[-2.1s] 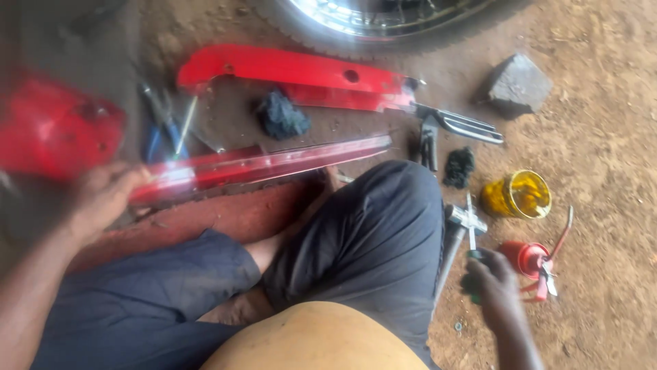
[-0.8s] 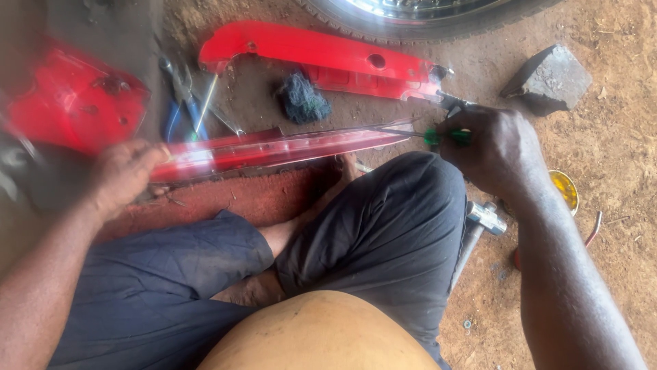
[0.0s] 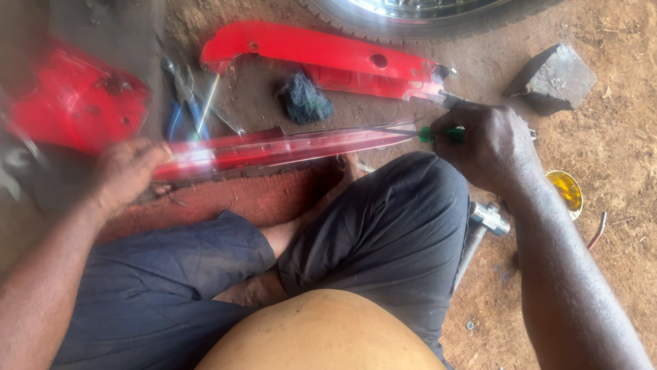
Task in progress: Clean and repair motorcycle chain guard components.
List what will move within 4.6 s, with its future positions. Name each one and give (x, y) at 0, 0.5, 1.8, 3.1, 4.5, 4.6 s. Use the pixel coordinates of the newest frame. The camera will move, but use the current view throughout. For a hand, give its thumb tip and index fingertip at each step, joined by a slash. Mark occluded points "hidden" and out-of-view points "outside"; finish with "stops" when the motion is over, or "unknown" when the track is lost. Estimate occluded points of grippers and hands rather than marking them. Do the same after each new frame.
green-handled screwdriver: (421, 134) (419, 126) (435, 123) (430, 128) (440, 128) (437, 128)
right hand: (436, 140)/(437, 131) (438, 126)/(439, 124) (454, 127)/(455, 122) (453, 124)/(449, 125) (458, 132)/(456, 125) (458, 132)/(455, 127)

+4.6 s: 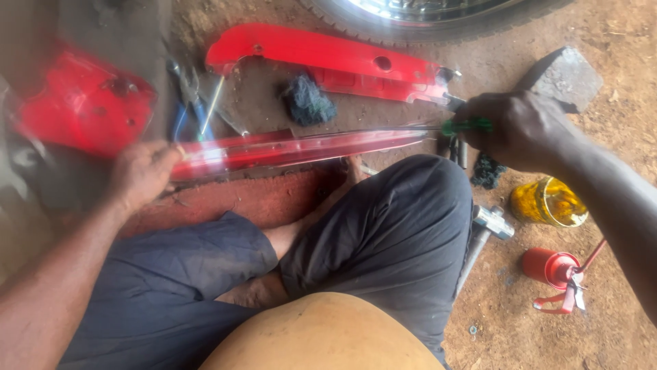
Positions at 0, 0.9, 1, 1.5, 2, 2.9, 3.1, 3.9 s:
green-handled screwdriver: (441, 127) (401, 133) (398, 132) (392, 131) (402, 129) (386, 135) (382, 134) (378, 135)
right hand: (463, 131)/(459, 127) (420, 137)/(418, 129) (419, 137)/(417, 130) (414, 135)/(413, 130) (421, 128)/(416, 126) (402, 134)/(401, 131) (400, 138)/(399, 136) (398, 136)/(395, 134)

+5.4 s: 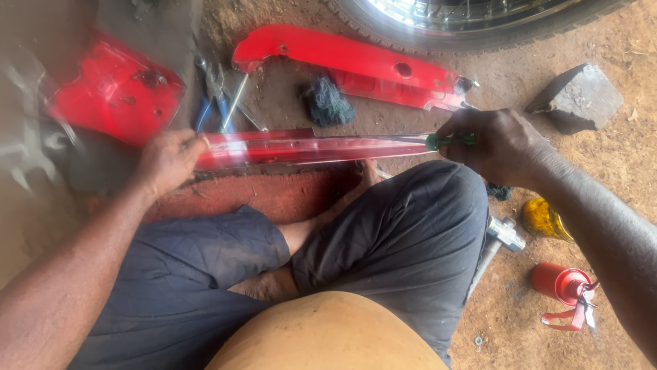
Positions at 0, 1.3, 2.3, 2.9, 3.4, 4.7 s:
green-handled screwdriver: (426, 142) (458, 136) (484, 143) (488, 141) (486, 144) (479, 144)
right hand: (444, 149)/(442, 141) (480, 141)/(474, 136) (498, 147)/(492, 142) (504, 141)/(510, 145) (505, 149)/(503, 145) (500, 154)/(501, 147)

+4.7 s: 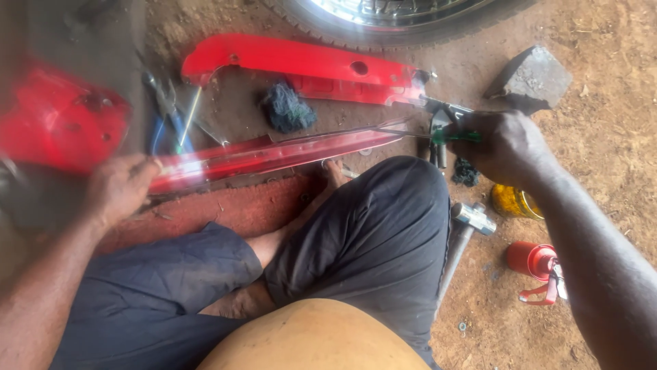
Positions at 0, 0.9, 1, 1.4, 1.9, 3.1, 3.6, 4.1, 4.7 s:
green-handled screwdriver: (431, 136) (477, 198) (464, 218) stops
dark blue-green rag: (287, 109) (287, 109) (287, 109) (287, 109) (342, 69) (252, 19) (262, 120) (237, 169) (236, 189)
left hand: (158, 161)/(162, 169) (163, 161)/(158, 163) (166, 164)/(158, 169) (166, 168)/(150, 167) (153, 164)/(111, 149) (260, 99)/(253, 74) (241, 106)/(243, 105) (206, 150)/(190, 132) (252, 236)/(237, 214)
right hand: (454, 142)/(455, 135) (486, 190)/(498, 174) (460, 150)/(474, 131) (285, 111)/(295, 81) (340, 65)/(337, 56) (256, 62)/(240, 31) (285, 128)/(229, 139) (243, 201)/(248, 139) (231, 148)/(222, 165)

